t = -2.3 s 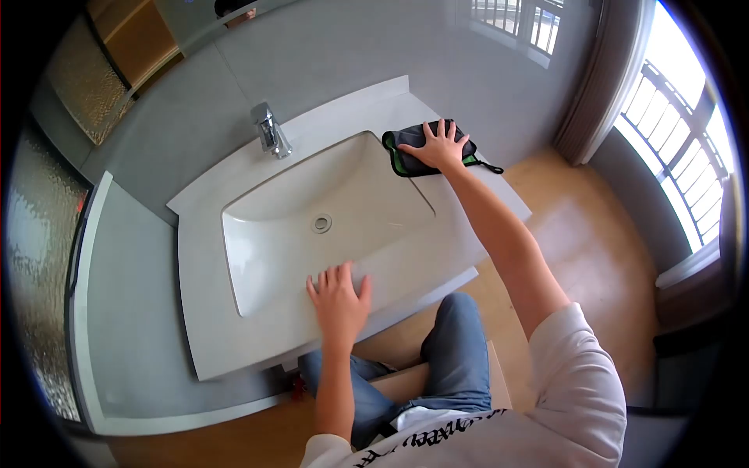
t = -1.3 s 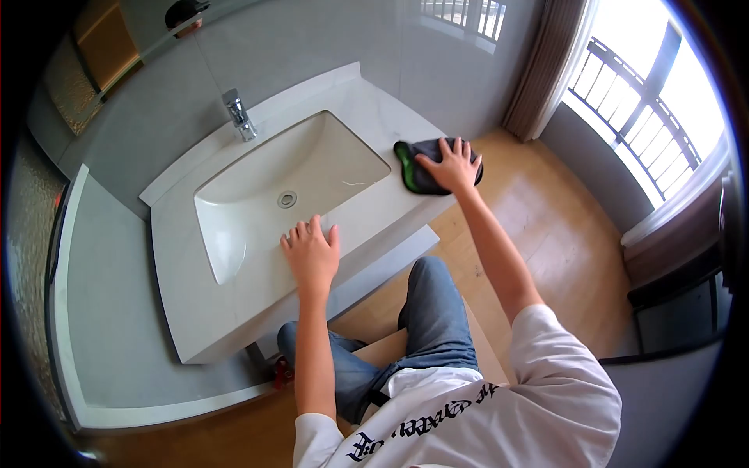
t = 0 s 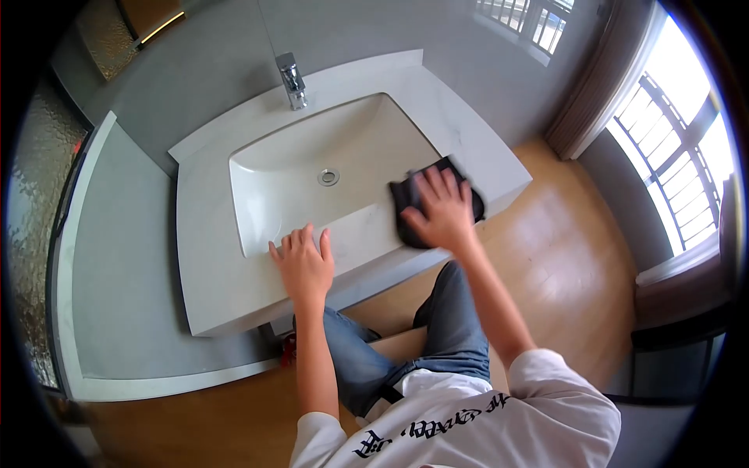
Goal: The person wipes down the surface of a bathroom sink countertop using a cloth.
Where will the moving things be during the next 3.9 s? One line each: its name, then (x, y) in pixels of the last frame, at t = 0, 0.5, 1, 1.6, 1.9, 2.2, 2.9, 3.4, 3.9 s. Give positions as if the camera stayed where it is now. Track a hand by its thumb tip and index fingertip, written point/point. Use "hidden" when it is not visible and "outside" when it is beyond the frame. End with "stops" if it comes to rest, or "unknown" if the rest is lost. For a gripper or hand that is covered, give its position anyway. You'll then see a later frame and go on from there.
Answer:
dark gray and green cleaning cloth: (435, 204) (381, 233) (408, 221) (257, 287) (246, 289) (303, 264) (225, 293) (209, 239) (224, 301)
left hand: (324, 232)/(309, 228) (331, 239)/(309, 226) (464, 213)/(438, 179) (283, 277)/(256, 256) (283, 263)/(248, 253) (348, 251)/(317, 225) (238, 275)/(209, 276) (227, 222)/(202, 214) (256, 309)/(227, 285)
right hand: (406, 213)/(421, 176) (383, 236)/(384, 204) (471, 158)/(490, 145) stops

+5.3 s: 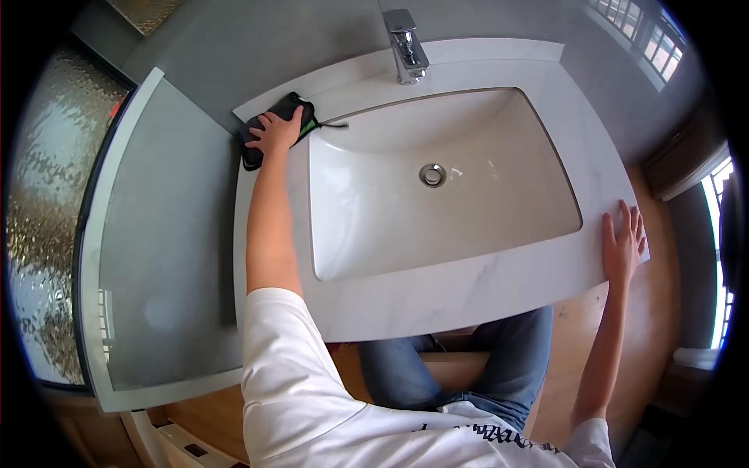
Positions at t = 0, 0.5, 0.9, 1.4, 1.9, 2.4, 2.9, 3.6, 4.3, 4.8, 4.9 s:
dark gray and green cleaning cloth: (277, 130) (281, 253) (292, 296) (281, 162) (274, 133) (282, 142) (387, 105) (462, 83) (553, 77) (579, 138) (584, 160)
left hand: (298, 109)/(262, 113) (312, 253)/(276, 219) (328, 293)/(284, 258) (313, 143)/(267, 139) (299, 115)/(262, 114) (300, 122)/(270, 123) (410, 96)/(399, 92) (479, 68)/(472, 70) (572, 76)/(566, 73) (605, 154)/(593, 122) (609, 178)/(597, 141)

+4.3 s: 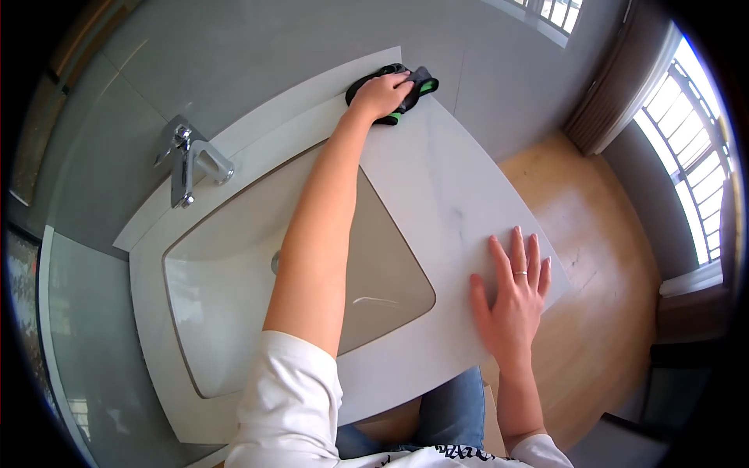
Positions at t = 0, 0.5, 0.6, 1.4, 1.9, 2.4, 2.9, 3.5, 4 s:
dark gray and green cleaning cloth: (390, 94) (423, 166) (432, 196) (407, 126) (473, 262) (476, 239) (474, 192) (496, 335) (517, 275)
left hand: (410, 83)/(408, 80) (465, 173)/(442, 134) (475, 204)/(450, 160) (455, 121)/(416, 96) (507, 276)/(506, 234) (513, 245)/(502, 202) (509, 192)/(494, 157) (523, 354)/(537, 317) (545, 261)/(538, 223)
right hand: (481, 279)/(497, 242) (484, 276)/(499, 247) (490, 279)/(500, 250) (529, 235)/(537, 227) (562, 229)/(562, 213) (574, 236)/(574, 218) (576, 240)/(588, 220) (558, 225)/(544, 219) (577, 268)/(575, 251)

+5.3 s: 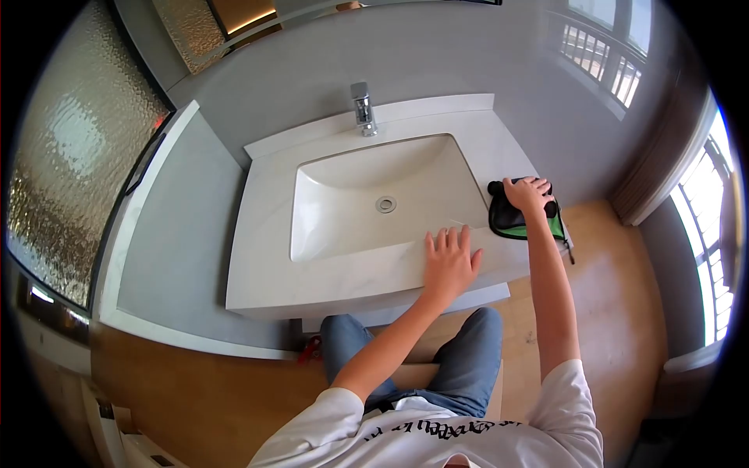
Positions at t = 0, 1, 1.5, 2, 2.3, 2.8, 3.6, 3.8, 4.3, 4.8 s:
dark gray and green cleaning cloth: (525, 211) (531, 207) (511, 246) (526, 241) (531, 236) (438, 266) (446, 263) (406, 269) (518, 238) (373, 275)
left hand: (477, 251)/(464, 228) (410, 255)/(400, 241) (409, 254)/(401, 243) (404, 253)/(401, 242) (401, 251)/(398, 242) (358, 257)/(353, 239) (359, 259)/(355, 246) (355, 258)/(354, 244) (362, 262)/(355, 248) (327, 268)/(323, 251)
right hand: (503, 182)/(535, 178) (504, 177)/(542, 173) (480, 227)/(522, 209) (500, 222)/(535, 202) (502, 217)/(535, 200) (395, 275)/(413, 237) (403, 255)/(427, 226) (359, 278)/(370, 245) (495, 214)/(523, 194) (335, 279)/(343, 246)

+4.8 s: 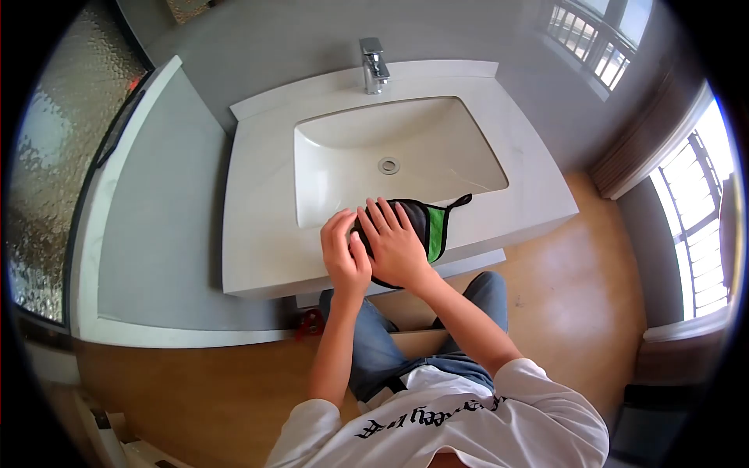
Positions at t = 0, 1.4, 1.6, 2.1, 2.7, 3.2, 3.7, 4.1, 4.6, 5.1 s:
dark gray and green cleaning cloth: (401, 239) hidden (455, 226) (377, 246) (447, 225) (363, 252) (319, 244) (325, 255) (263, 260) (281, 235)

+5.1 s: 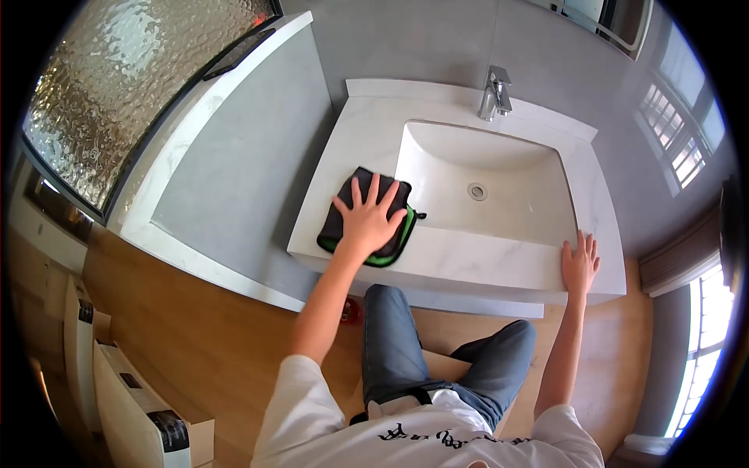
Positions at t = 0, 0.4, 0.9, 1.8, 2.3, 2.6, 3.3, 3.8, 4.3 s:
dark gray and green cleaning cloth: (366, 218) (364, 171) (340, 230) (366, 116) (374, 165) (374, 177) (425, 122) (483, 139) (514, 134)
left hand: (401, 213)/(393, 184) (392, 161)/(374, 140) (367, 230)/(355, 197) (378, 100)/(353, 95) (402, 163)/(387, 137) (401, 177)/(388, 145) (442, 110)/(418, 99) (500, 138)/(494, 127) (530, 122)/(517, 128)

